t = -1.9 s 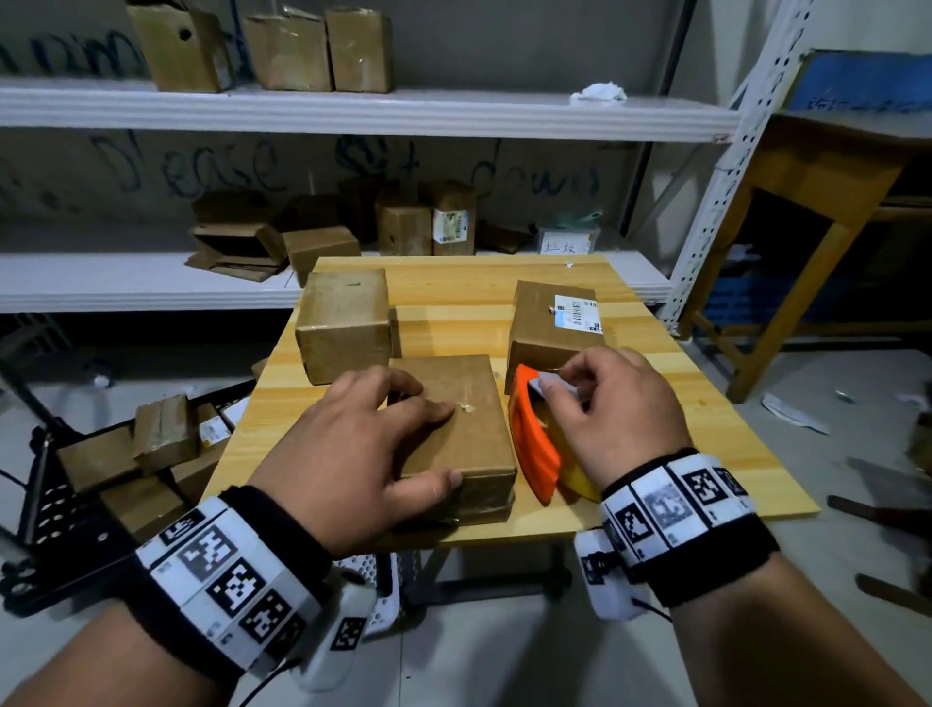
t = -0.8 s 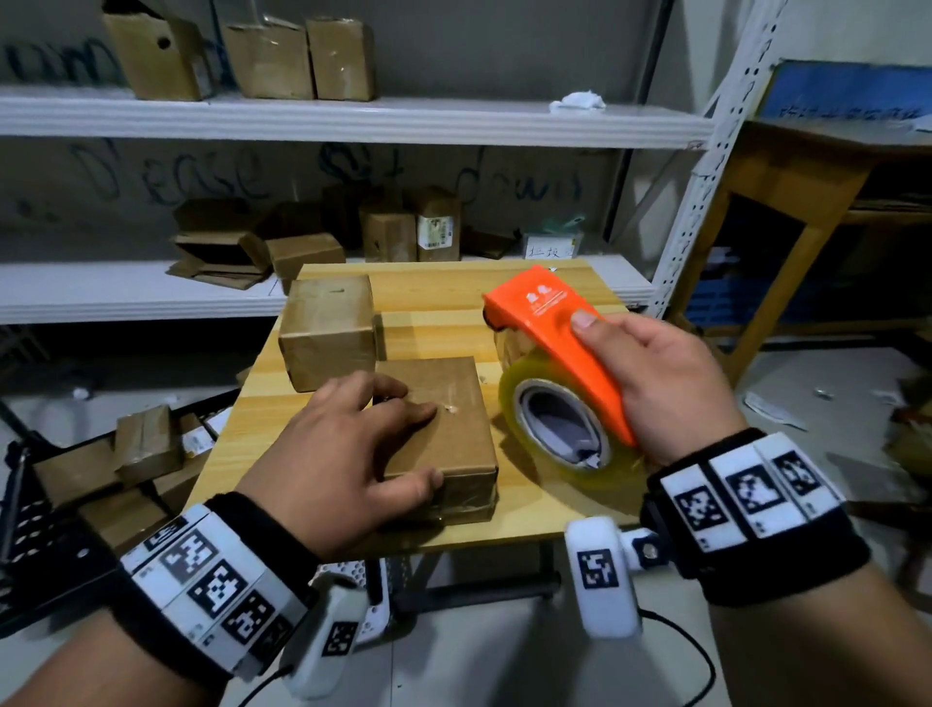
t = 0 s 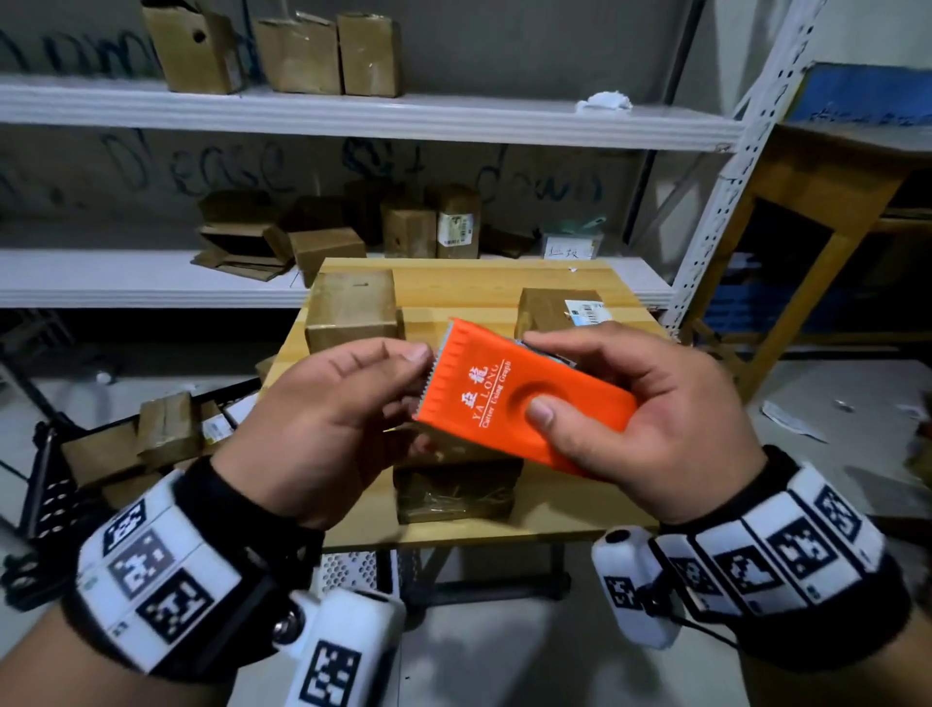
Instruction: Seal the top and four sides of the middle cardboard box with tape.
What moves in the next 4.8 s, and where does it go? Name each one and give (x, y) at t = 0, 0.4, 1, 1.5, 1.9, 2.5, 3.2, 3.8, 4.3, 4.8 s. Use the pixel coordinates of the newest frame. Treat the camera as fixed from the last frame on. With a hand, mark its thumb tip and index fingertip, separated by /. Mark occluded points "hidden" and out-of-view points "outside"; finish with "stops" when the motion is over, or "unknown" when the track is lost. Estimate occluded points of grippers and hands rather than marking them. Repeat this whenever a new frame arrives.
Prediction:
orange tape dispenser with tape roll: (530, 404) (558, 391) (540, 410) (555, 407) (562, 404) (588, 404) (635, 397) (608, 393) (593, 393) (619, 412)
left hand: (426, 354)/(445, 379) (369, 353)/(331, 342) (427, 356)/(451, 373) (403, 358)/(401, 380) (401, 355)/(406, 367) (392, 357)/(374, 371) (357, 339)/(344, 359) (476, 393)/(429, 411) (500, 418)/(449, 431) (490, 397)/(460, 412)
right hand: (529, 411)/(533, 338) (554, 398)/(554, 338) (557, 414)/(544, 347) (562, 413)/(548, 353) (565, 411)/(562, 352) (588, 406)/(579, 358) (637, 385)/(633, 352) (596, 361)/(627, 359) (578, 366)/(611, 355) (604, 389)/(639, 383)

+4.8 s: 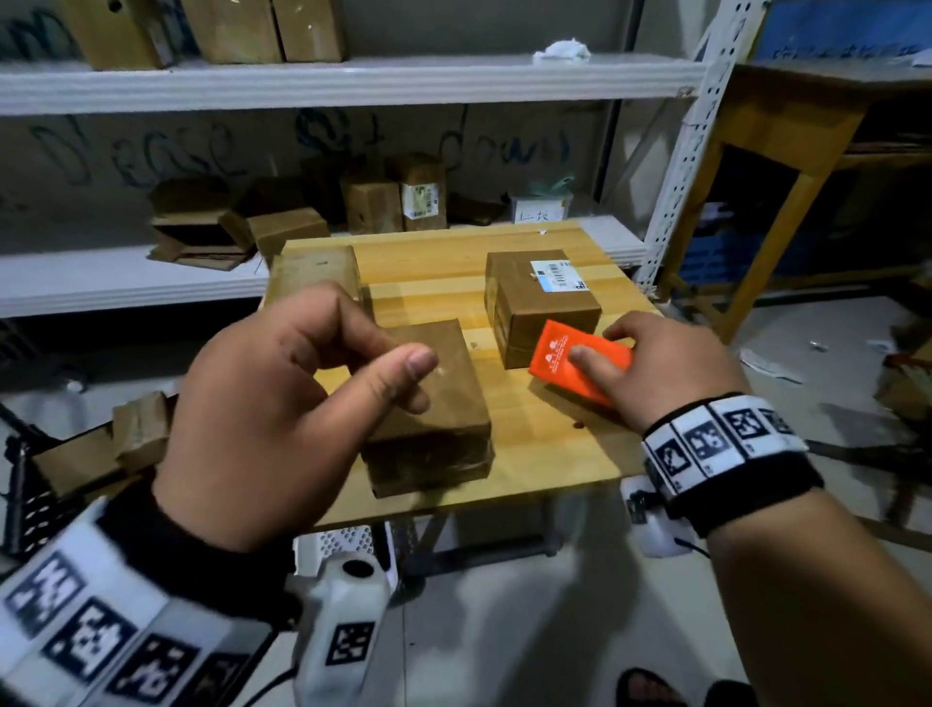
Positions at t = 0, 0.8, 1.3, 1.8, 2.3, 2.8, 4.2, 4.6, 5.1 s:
brown cardboard box: (427, 410) (427, 410) (427, 410) (427, 410) (384, 426) stops
orange tape dispenser with tape roll: (587, 367) (597, 402) stops
left hand: (434, 357)/(405, 375) (390, 336)/(363, 353) (346, 329)/(326, 354) (326, 333)/(307, 361) (315, 346)/(305, 379) (320, 360)/(305, 388) (327, 380)/(316, 419) (330, 378)/(307, 424) (272, 317)/(327, 346)
right hand: (569, 345)/(605, 337) (570, 278)/(535, 296) (509, 353)/(507, 355) (476, 339)/(481, 349) (467, 354)/(472, 351) (463, 366)/(482, 353) (451, 384)/(472, 396) (453, 401)/(468, 394) (489, 341)/(417, 383)

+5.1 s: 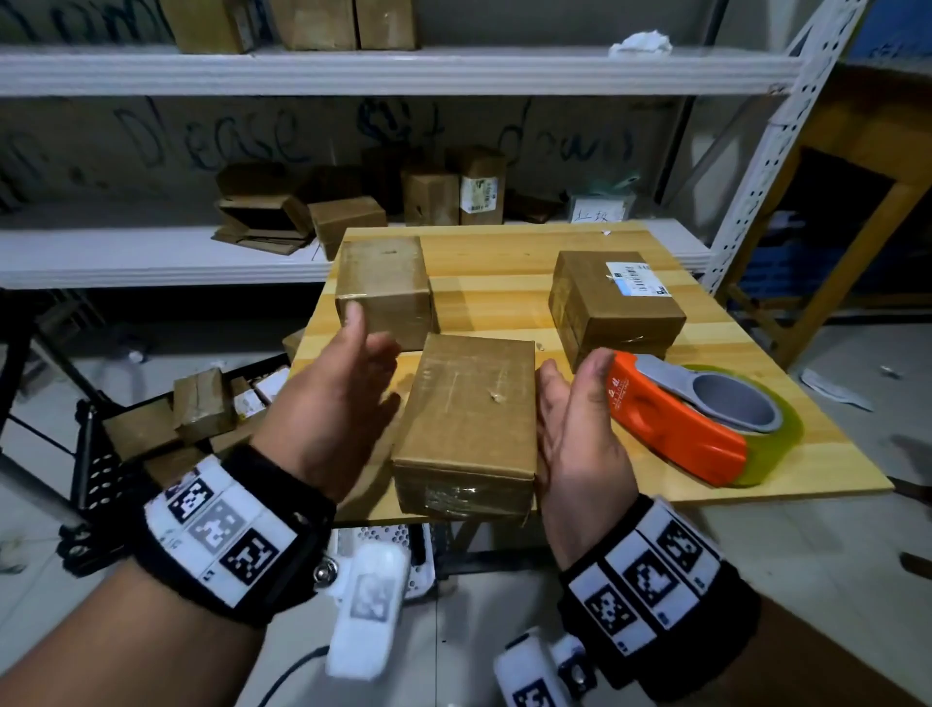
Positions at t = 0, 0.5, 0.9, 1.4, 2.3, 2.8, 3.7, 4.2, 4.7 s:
brown cardboard box: (467, 423) (467, 425) (469, 425) (471, 425) (479, 399) stops
orange tape dispenser with tape roll: (699, 417) (699, 417) (699, 417) (699, 417) (664, 410) (663, 392) (579, 406) (593, 403) (645, 389)
left hand: (362, 304)/(402, 337) (397, 316)/(464, 369) (415, 325)/(462, 374) (457, 393)/(455, 366) (463, 362)/(458, 339) (442, 315)/(469, 333) (481, 349)/(492, 370) (496, 346)/(495, 370) (452, 328)/(457, 352)
right hand: (602, 345)/(507, 383) (554, 361)/(511, 362) (556, 360)/(502, 374) (548, 371)/(480, 393) (645, 354)/(684, 344) (643, 391)/(679, 359) (577, 422)/(580, 328) (588, 409)/(579, 330) (637, 392)/(622, 329)

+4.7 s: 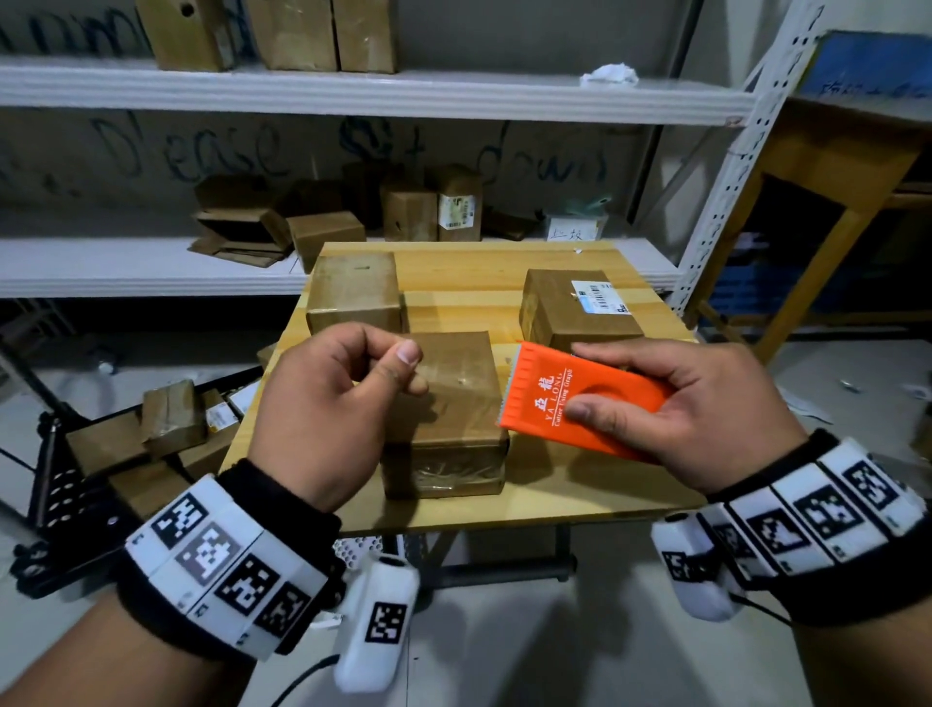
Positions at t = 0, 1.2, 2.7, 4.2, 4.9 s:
brown cardboard box: (446, 414) (446, 414) (446, 414) (430, 403) (409, 386)
orange tape dispenser with tape roll: (587, 404) (573, 353) (564, 381) (603, 413) (551, 410)
left hand: (411, 344)/(416, 367) (342, 337)/(350, 373) (370, 346)/(363, 338) (491, 458)/(464, 344) (435, 429)/(404, 334)
right hand: (578, 407)/(571, 346) (560, 335)/(568, 332) (531, 328)/(556, 361) (565, 360)/(585, 391) (524, 349)/(535, 386)

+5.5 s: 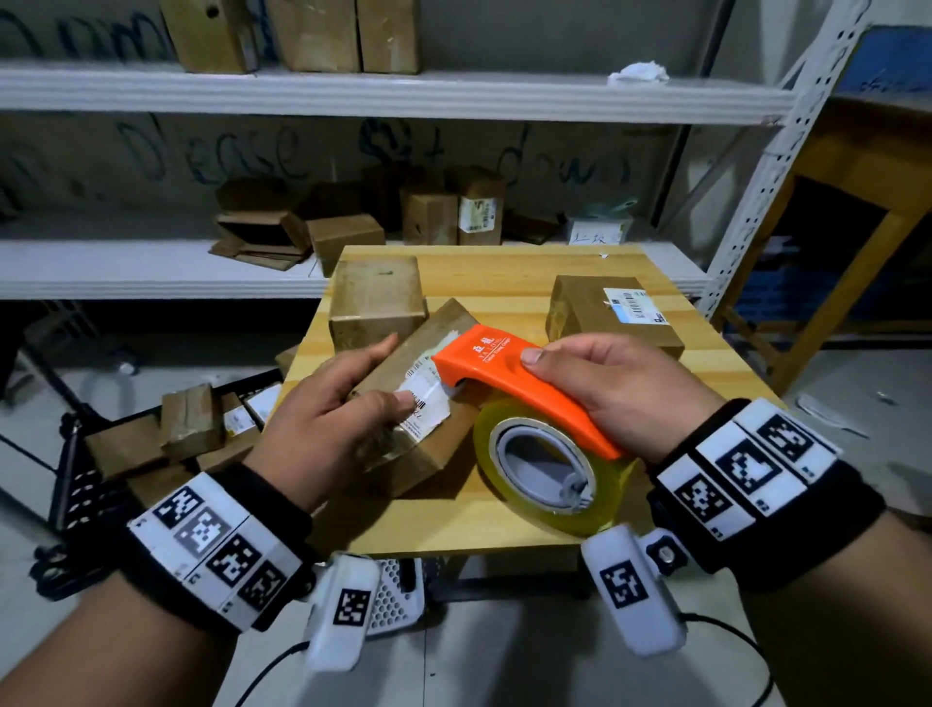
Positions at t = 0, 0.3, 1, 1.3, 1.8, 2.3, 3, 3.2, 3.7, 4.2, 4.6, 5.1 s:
brown cardboard box: (415, 399) (416, 396) (424, 391) (437, 394) (456, 402) (464, 402) (472, 401) (470, 403) (462, 405) (459, 407) (455, 395) (458, 396)
orange tape dispenser with tape roll: (537, 420) (531, 412) (543, 421) (557, 425) (610, 451) (626, 467) (614, 475) (616, 476) (602, 466) (605, 455) (636, 473) (614, 474)
left hand: (411, 392)/(399, 322) (394, 378)/(407, 339) (455, 459)/(397, 341) (471, 461)/(410, 353) (472, 451)/(410, 337) (477, 447)/(433, 345) (491, 437)/(474, 329) (482, 435)/(482, 332) (483, 426)/(468, 336) (464, 411)/(449, 327) (441, 385)/(426, 315) (441, 371)/(431, 333)
right hand: (515, 353)/(516, 389) (510, 340)/(511, 380) (518, 345)/(516, 384) (536, 349)/(531, 387) (582, 371)/(579, 409) (594, 391)/(593, 434) (578, 394)/(585, 445) (579, 396)/(583, 442) (574, 392)/(576, 433) (591, 380)/(581, 418) (610, 400)/(608, 439) (589, 400)/(591, 445)

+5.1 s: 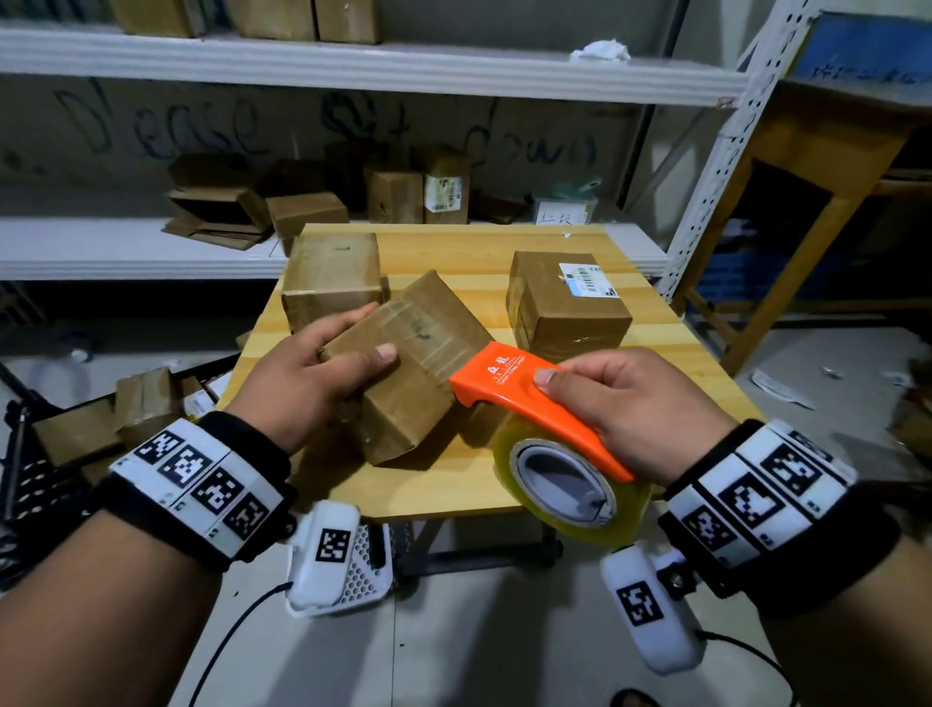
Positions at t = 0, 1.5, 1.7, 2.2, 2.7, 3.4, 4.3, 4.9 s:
brown cardboard box: (409, 366) (425, 385) (421, 386) (412, 364) (406, 362) (408, 373) (403, 370) (412, 363)
orange tape dispenser with tape roll: (553, 434) (535, 434) (543, 430) (567, 432) (548, 436) (527, 430) (542, 424) (556, 435)
left hand: (389, 339)/(381, 303) (453, 422)/(397, 331) (441, 404)/(391, 327) (411, 365)/(378, 334) (369, 335)/(365, 348) (351, 327)/(384, 307) (400, 358)/(360, 308) (390, 336)/(367, 346)
right hand: (530, 364)/(534, 408) (518, 359)/(519, 409) (526, 356)/(524, 403) (548, 358)/(547, 403) (527, 362)/(526, 412) (507, 352)/(512, 404) (532, 350)/(526, 399) (540, 358)/(535, 404)

